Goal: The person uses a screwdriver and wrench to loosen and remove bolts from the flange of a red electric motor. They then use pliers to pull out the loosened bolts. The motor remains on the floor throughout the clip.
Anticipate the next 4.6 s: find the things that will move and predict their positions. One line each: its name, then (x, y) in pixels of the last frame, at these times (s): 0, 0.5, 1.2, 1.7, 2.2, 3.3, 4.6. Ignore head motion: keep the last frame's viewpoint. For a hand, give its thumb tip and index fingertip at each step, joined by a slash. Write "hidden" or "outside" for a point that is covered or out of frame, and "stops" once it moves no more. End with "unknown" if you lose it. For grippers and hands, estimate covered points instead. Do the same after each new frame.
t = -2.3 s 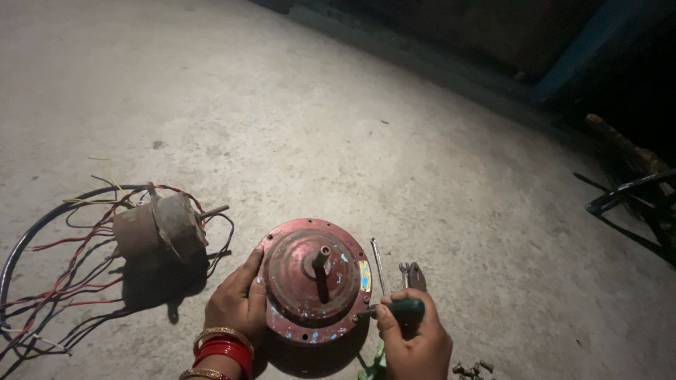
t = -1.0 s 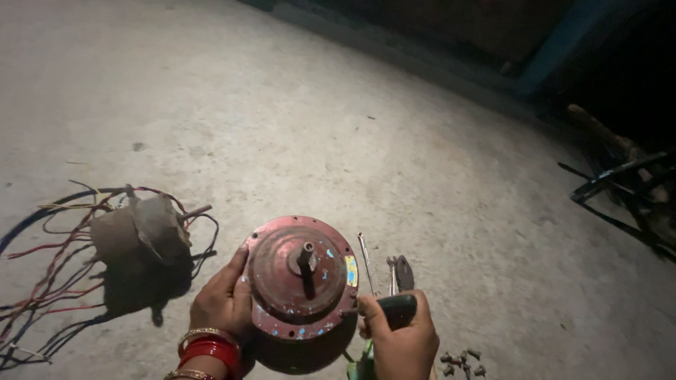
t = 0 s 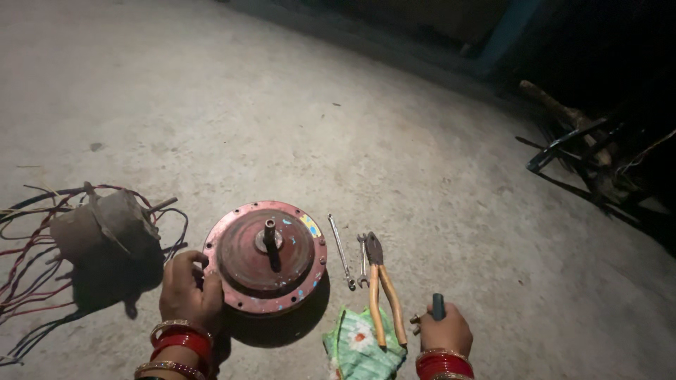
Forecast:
green-handled screwdriver: (438, 309) (426, 317) (417, 294) (335, 291) (319, 302) (328, 313) (325, 331)
short open-ended wrench: (362, 262) (362, 262) (362, 262) (362, 262) (362, 262) (362, 262) (356, 280)
left hand: (212, 272)/(202, 257) (221, 275)/(212, 243) (241, 288)/(218, 246) (265, 323)/(210, 239) stops
right hand: (426, 313)/(434, 307) (414, 333)/(424, 319) (402, 295)/(407, 292) (316, 297)/(323, 286) (312, 303)/(318, 288) (325, 317)/(341, 281) (341, 309)/(356, 305)

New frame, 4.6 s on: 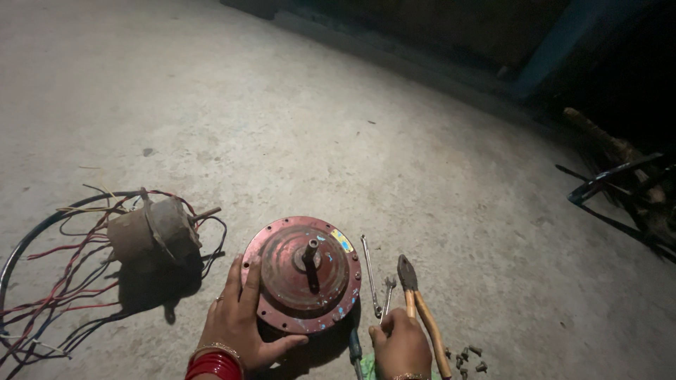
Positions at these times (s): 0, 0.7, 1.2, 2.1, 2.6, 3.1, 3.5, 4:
short open-ended wrench: (387, 301) (382, 306) (366, 329) (366, 328) (363, 332) (359, 339) stops
right hand: (372, 331)/(387, 327) (400, 316)/(388, 309) (393, 336)/(384, 331) (382, 333)/(381, 338) (374, 341)/(380, 343) (368, 345)/(362, 341) (364, 340)/(361, 326) (361, 342)/(358, 327)

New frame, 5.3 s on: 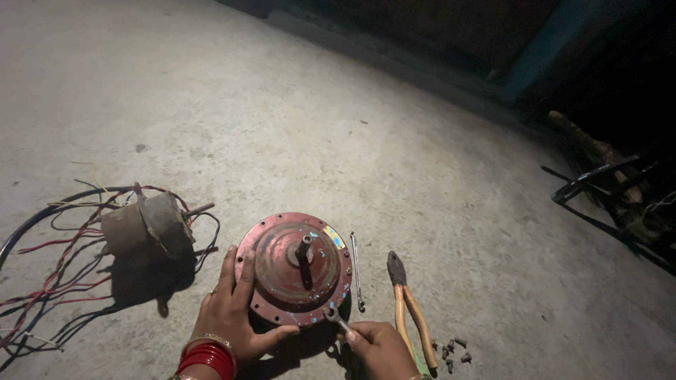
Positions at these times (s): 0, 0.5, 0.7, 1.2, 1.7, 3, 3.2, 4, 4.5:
short open-ended wrench: (346, 330) (342, 334) (336, 335) (351, 327) (350, 330) (342, 330) (334, 333) (309, 339) (356, 321)
right hand: (347, 333)/(341, 337) (341, 337)/(335, 343) (335, 339)/(327, 345) (352, 331)/(343, 331) (353, 335)/(351, 330) (341, 334)/(335, 344) (333, 337)/(327, 338) (310, 327)/(294, 336) (360, 327)/(351, 324)

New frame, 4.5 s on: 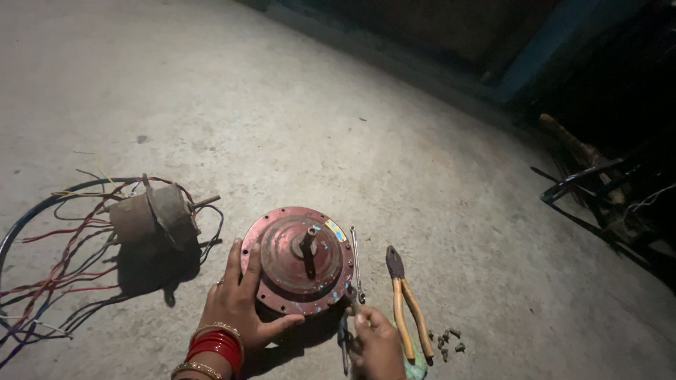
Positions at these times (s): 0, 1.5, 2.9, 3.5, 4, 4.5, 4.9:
short open-ended wrench: (356, 311) (355, 309) (337, 326) (348, 324) (352, 323) (351, 324) (348, 327)
right hand: (359, 317)/(350, 314) (356, 311)/(369, 321) (338, 327)/(336, 348) (347, 326)/(345, 335) (356, 328)/(349, 333) (358, 326)/(349, 335) (354, 331)/(349, 340)

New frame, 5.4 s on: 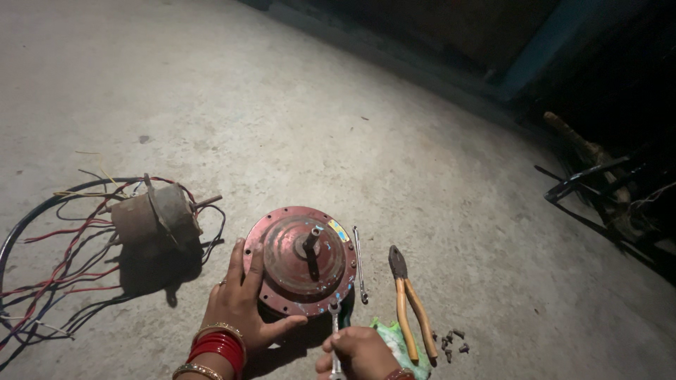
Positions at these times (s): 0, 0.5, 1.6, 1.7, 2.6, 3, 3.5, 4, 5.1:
short open-ended wrench: (336, 340) (316, 339) (357, 319) (356, 320) (312, 339) (316, 339) (363, 317) (360, 316) (343, 333)
right hand: (336, 337)/(329, 346) (323, 330)/(313, 333) (365, 322)/(356, 328) (363, 323)/(355, 330) (315, 327)/(307, 331) (321, 328)/(311, 332) (366, 322)/(357, 324) (363, 318)/(355, 326) (344, 333)/(336, 344)

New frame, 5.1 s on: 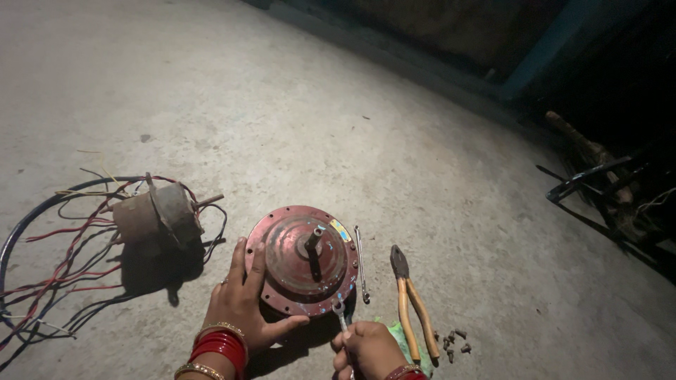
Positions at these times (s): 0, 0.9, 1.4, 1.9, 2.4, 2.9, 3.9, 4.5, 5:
short open-ended wrench: (345, 332) (363, 305) (362, 303) (362, 307) (364, 305) (364, 304) (347, 330) (349, 329) (364, 312)
right hand: (346, 332)/(338, 344) (367, 308)/(363, 317) (365, 305)/(365, 315) (365, 310)/(363, 316) (369, 307)/(365, 316) (370, 307)/(366, 315) (349, 333)/(344, 347) (351, 334)/(341, 337) (367, 315)/(359, 315)

